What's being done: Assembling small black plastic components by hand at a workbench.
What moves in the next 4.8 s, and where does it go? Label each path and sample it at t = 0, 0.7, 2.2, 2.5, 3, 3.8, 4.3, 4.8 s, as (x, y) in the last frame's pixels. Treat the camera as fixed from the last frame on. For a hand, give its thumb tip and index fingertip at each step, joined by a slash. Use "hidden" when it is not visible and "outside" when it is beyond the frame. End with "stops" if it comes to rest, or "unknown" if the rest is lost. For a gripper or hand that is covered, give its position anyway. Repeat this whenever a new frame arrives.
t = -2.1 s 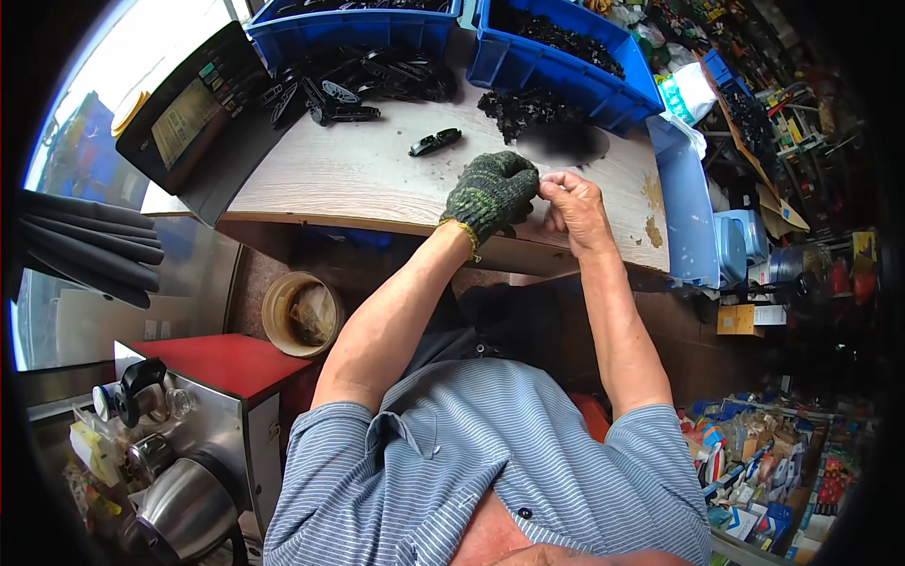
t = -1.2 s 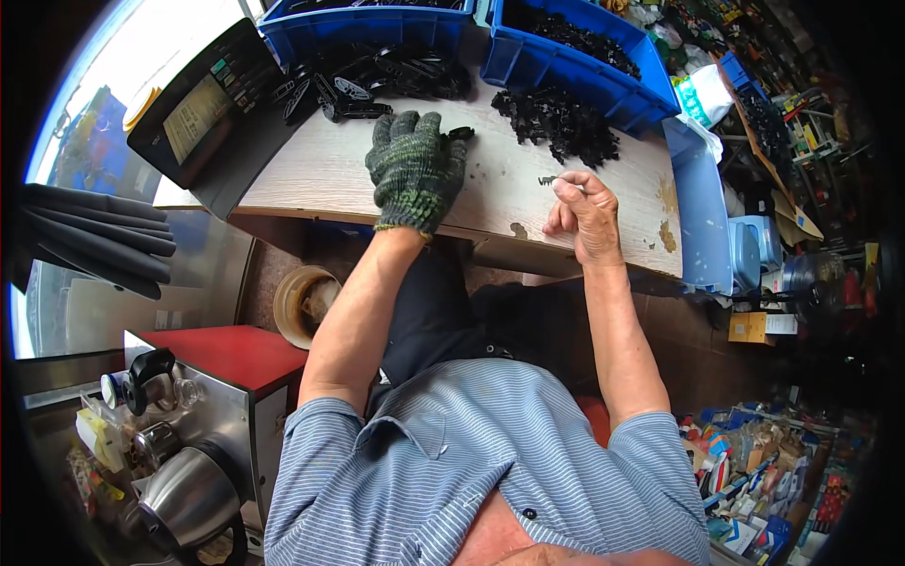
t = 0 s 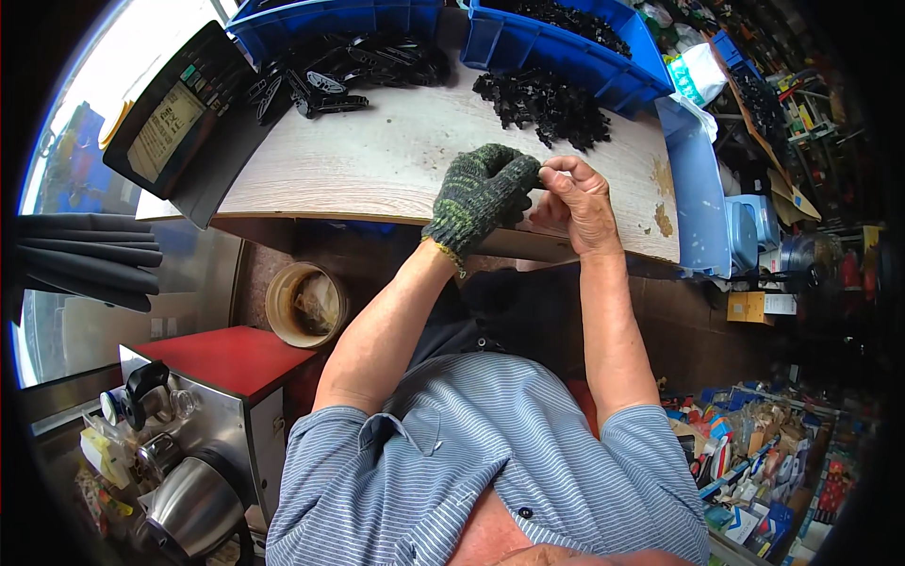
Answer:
black oblong plastic housing: hidden hidden (451, 127) (447, 123) (433, 129) (433, 129) (467, 133) (530, 173)
small black clip with spring: hidden hidden hidden hidden (554, 153) (545, 160) (539, 165) hidden
left hand: (533, 169)/(529, 169) (531, 174)/(527, 174) (441, 132)/(446, 116) (445, 125)/(440, 106) (510, 162)/(504, 143) (519, 165)/(513, 145) (460, 145)/(456, 137) (529, 189)/(530, 170)
right hand: (545, 174)/(544, 170) (544, 174)/(556, 198) (575, 149)/(577, 148) (571, 148)/(574, 147) (557, 151)/(560, 156) (539, 165)/(539, 167) (555, 163)/(552, 165) (551, 170)/(550, 168)

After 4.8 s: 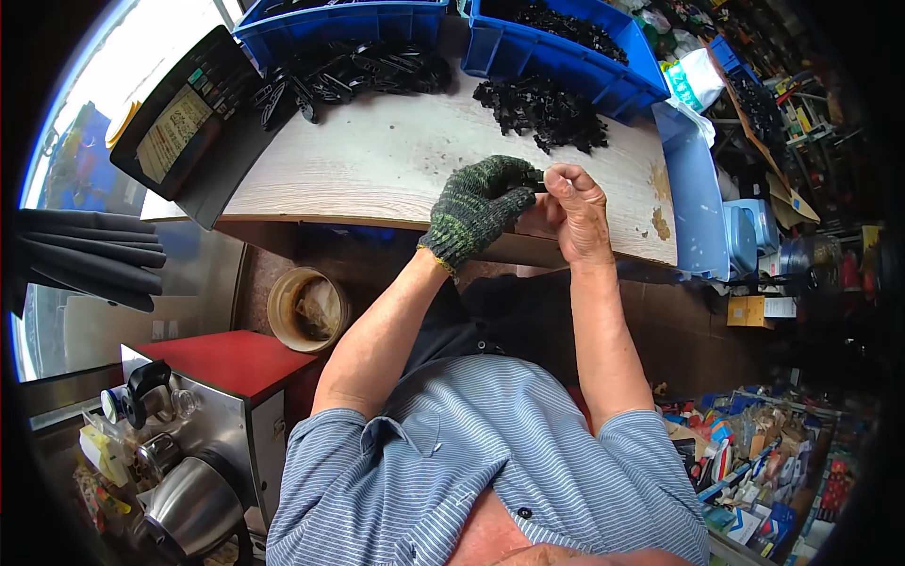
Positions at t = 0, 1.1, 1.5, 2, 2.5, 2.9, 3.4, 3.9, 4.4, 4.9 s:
black oblong plastic housing: (530, 178) hidden hidden (537, 176) (645, 164) hidden hidden hidden hidden hidden
black oblong plastic housing: hidden hidden hidden hidden (419, 100) (457, 143) (449, 147) (449, 147) (449, 147) (471, 150)
left hand: (529, 193)/(531, 175) (523, 174)/(519, 174) (525, 184)/(523, 177) (383, 90)/(388, 76) (411, 113)/(424, 98) (456, 149)/(451, 131) (483, 192)/(483, 175) (516, 173)/(515, 148) (527, 162)/(528, 151) (485, 150)/(473, 125)
right hand: (551, 175)/(550, 173) (533, 172)/(544, 196) (540, 177)/(552, 200) (563, 174)/(567, 199) (661, 172)/(646, 185) (579, 151)/(582, 161) (539, 148)/(548, 153) (549, 162)/(551, 170) (552, 163)/(544, 166) (548, 169)/(548, 170)

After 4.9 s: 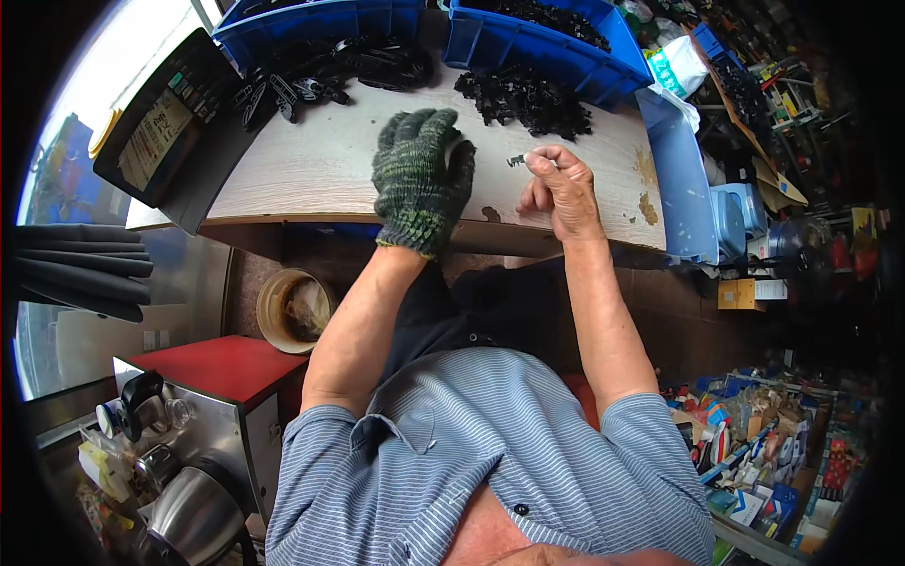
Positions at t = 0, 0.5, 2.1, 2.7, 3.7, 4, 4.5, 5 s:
black oblong plastic housing: (451, 141) (509, 156) hidden (593, 155) hidden hidden hidden hidden
small black clip with spring: (518, 160) (536, 153) hidden hidden hidden hidden hidden hidden
small black clip with spring: hidden hidden hidden hidden hidden hidden (564, 145) (548, 154)
left hand: (465, 140)/(452, 116) (496, 171)/(493, 151) (517, 157)/(515, 159) (390, 98)/(395, 72) (432, 119)/(424, 110) (438, 114)/(423, 111) (439, 115)/(421, 111) (517, 161)/(512, 139)
right hand: (529, 157)/(529, 158) (550, 152)/(544, 151) (530, 157)/(532, 181) (619, 156)/(609, 192) (560, 140)/(565, 137) (558, 143)/(564, 142) (564, 146)/(567, 149) (556, 154)/(556, 158)

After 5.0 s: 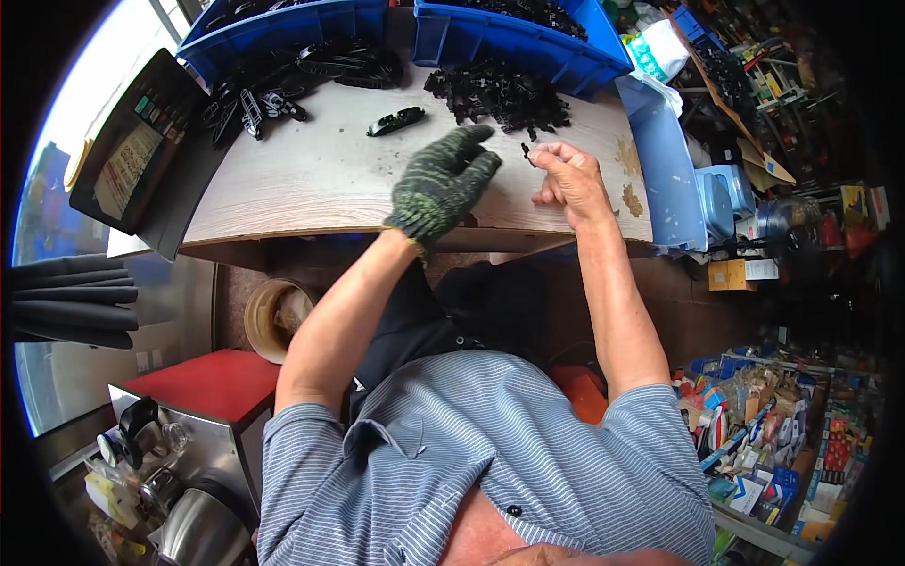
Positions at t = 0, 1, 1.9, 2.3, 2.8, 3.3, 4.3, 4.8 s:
black oblong plastic housing: (396, 122) hidden (517, 173) (515, 167) hidden hidden (514, 159) hidden
left hand: (493, 161)/(487, 137) (437, 124)/(419, 98) (518, 182)/(516, 165) (519, 177)/(513, 163) (514, 160)/(511, 169) (508, 160)/(504, 157) (340, 83)/(349, 62) (396, 131)/(401, 116)
right hand: (535, 150)/(535, 153) (528, 162)/(527, 161) (533, 165)/(532, 160) (527, 166)/(528, 161) (526, 166)/(525, 163) (520, 158)/(530, 183) (535, 155)/(544, 180) (636, 152)/(623, 165)

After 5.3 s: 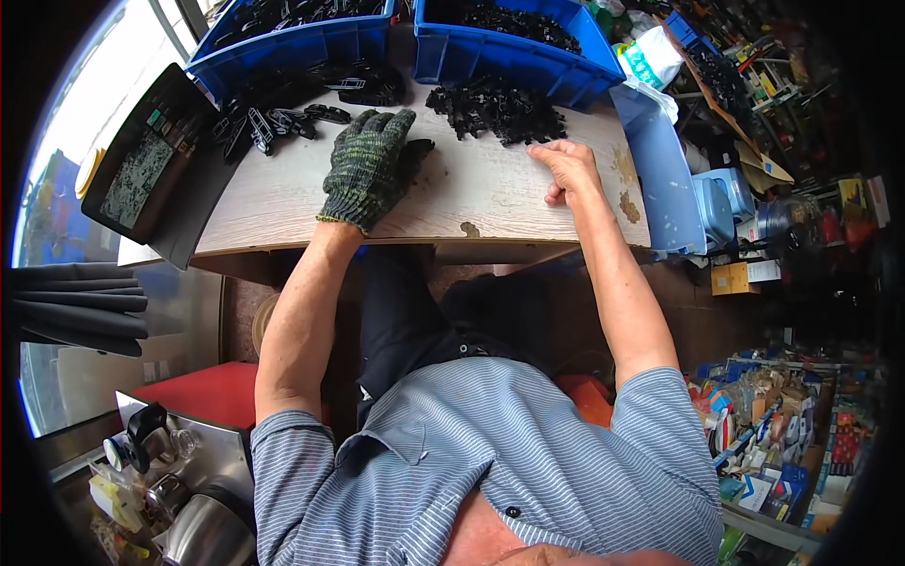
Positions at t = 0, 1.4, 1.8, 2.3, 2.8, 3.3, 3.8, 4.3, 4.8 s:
black oblong plastic housing: (416, 149) (404, 151) (419, 150) (502, 179) (499, 178) (496, 176) (500, 182) (629, 159) hidden
black oblong plastic housing: (328, 113) (328, 113) (328, 113) (328, 113) (328, 113) (328, 113) (328, 113) (369, 128) (411, 146)
left hand: (420, 147)/(411, 122) (504, 169)/(504, 162) (413, 154)/(405, 143) (499, 191)/(499, 172) (501, 177)/(494, 174) (490, 171)/(486, 170) (493, 183)/(486, 171) (341, 120)/(343, 102) (398, 155)/(408, 137)
right hand: (529, 145)/(537, 153) (518, 171)/(519, 169) (524, 166)/(523, 167) (521, 172)/(520, 170) (513, 172)/(513, 170) (505, 166)/(512, 183) (516, 170)/(525, 194) (607, 154)/(606, 166) (548, 140)/(551, 139)

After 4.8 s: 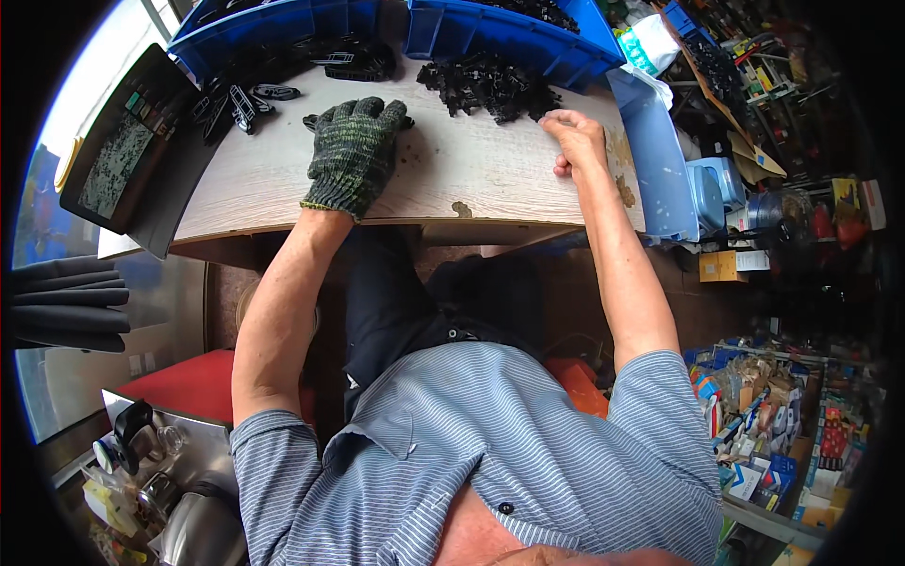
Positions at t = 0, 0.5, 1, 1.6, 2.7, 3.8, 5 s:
black oblong plastic housing: (314, 123) (323, 128) (323, 128) hidden (472, 164) hidden hidden
small black clip with spring: hidden hidden (503, 141) (495, 156) (482, 157) hidden hidden
left hand: (388, 132)/(399, 113) (408, 131)/(413, 111) (501, 145)/(505, 143) (355, 127)/(357, 97) (483, 177)/(478, 159) (465, 163)/(460, 161) (386, 130)/(384, 110)
right hand: (544, 120)/(547, 120) (543, 128)/(545, 131) (508, 147)/(506, 150) (510, 151)/(510, 151) (496, 154)/(494, 151) (478, 158)/(488, 181) (552, 112)/(558, 120)

